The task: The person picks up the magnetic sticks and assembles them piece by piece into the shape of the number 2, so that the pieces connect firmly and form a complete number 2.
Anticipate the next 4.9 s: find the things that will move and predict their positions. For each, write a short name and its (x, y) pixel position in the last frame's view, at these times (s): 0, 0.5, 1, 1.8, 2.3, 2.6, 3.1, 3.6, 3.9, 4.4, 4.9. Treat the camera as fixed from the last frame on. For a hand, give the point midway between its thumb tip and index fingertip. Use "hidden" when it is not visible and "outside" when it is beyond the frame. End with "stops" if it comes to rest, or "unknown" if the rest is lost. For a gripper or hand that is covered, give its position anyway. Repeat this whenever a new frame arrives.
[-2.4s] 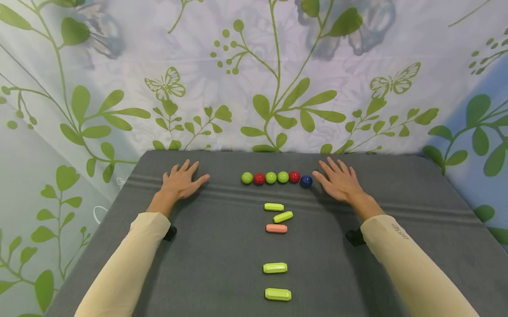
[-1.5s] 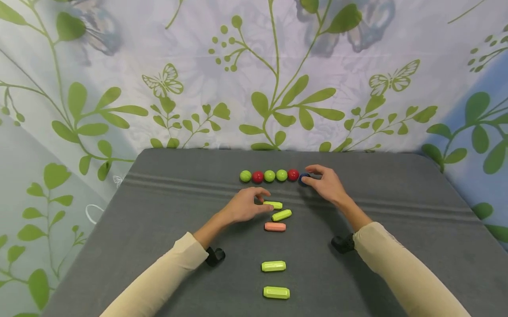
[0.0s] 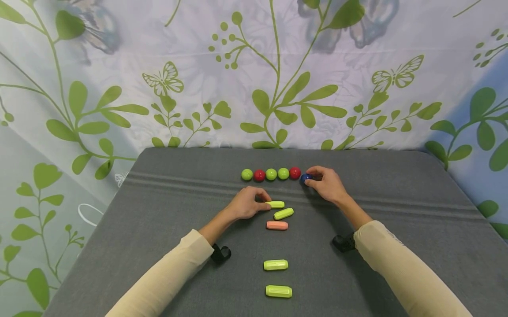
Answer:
blue magnetic ball: (306, 179) (305, 179) (295, 192) stops
left hand: (275, 206) (275, 206) (275, 206) (275, 205) (274, 203) (274, 199) (279, 195) (280, 196) (280, 196) (279, 196) (268, 183)
right hand: (311, 177) (309, 178) (299, 191) (297, 197) stops

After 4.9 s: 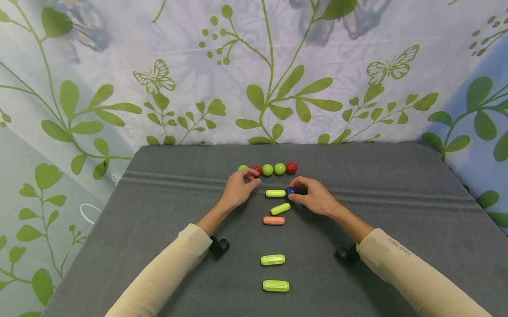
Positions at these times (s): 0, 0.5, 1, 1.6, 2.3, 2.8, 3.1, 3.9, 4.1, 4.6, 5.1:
green magnetic ball: (243, 168) (243, 170) (243, 171) (242, 173) (241, 174) (243, 178) (247, 184) (260, 193) stops
left hand: (263, 179) (247, 169) (249, 170) (250, 172) (247, 173) (249, 176) (253, 183) (264, 194) stops

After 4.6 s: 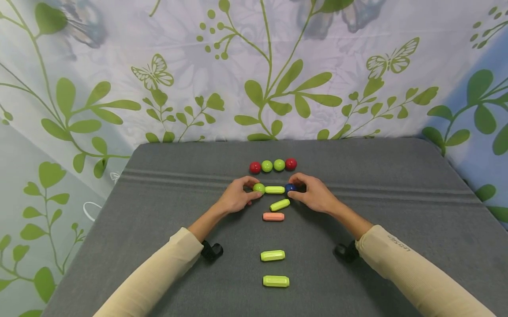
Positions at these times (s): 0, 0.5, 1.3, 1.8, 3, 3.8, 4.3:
short lime magnetic stick: (279, 204) (279, 204) (279, 204) (280, 205) (283, 213) (291, 207) (294, 207)
right hand: (292, 190) (292, 190) (293, 192) (280, 205) (282, 213) (289, 208) (292, 207)

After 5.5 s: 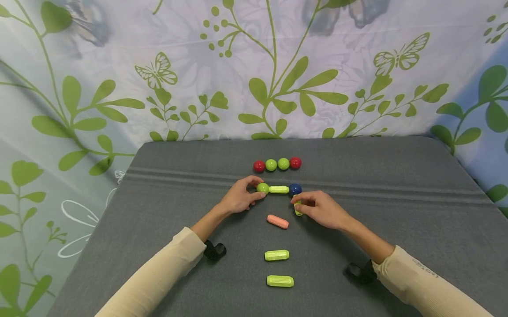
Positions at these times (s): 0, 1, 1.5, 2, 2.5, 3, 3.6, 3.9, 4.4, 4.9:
right hand: (297, 207) (298, 206) (299, 206) (303, 192) (307, 174) (303, 163) stops

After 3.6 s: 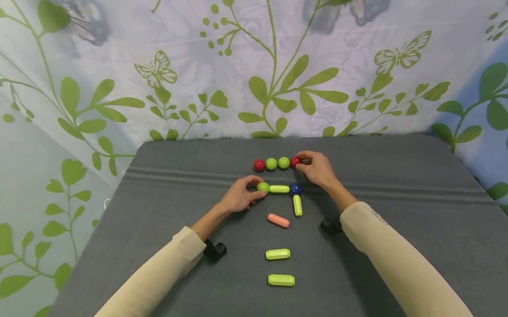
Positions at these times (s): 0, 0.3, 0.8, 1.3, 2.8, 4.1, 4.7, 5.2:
red magnetic ball: (295, 162) (296, 163) (296, 163) (298, 162) (300, 187) (299, 222) stops
right hand: (300, 161) (300, 161) (301, 162) (304, 161) (305, 186) (303, 223) (303, 223) (303, 219)

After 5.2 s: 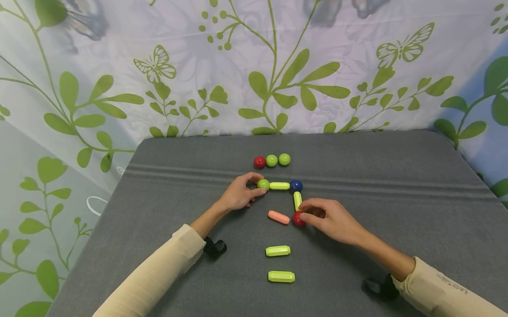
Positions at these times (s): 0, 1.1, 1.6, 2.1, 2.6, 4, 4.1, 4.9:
right hand: (303, 215) (298, 206) (297, 207) (297, 208) (298, 208) (304, 219) stops

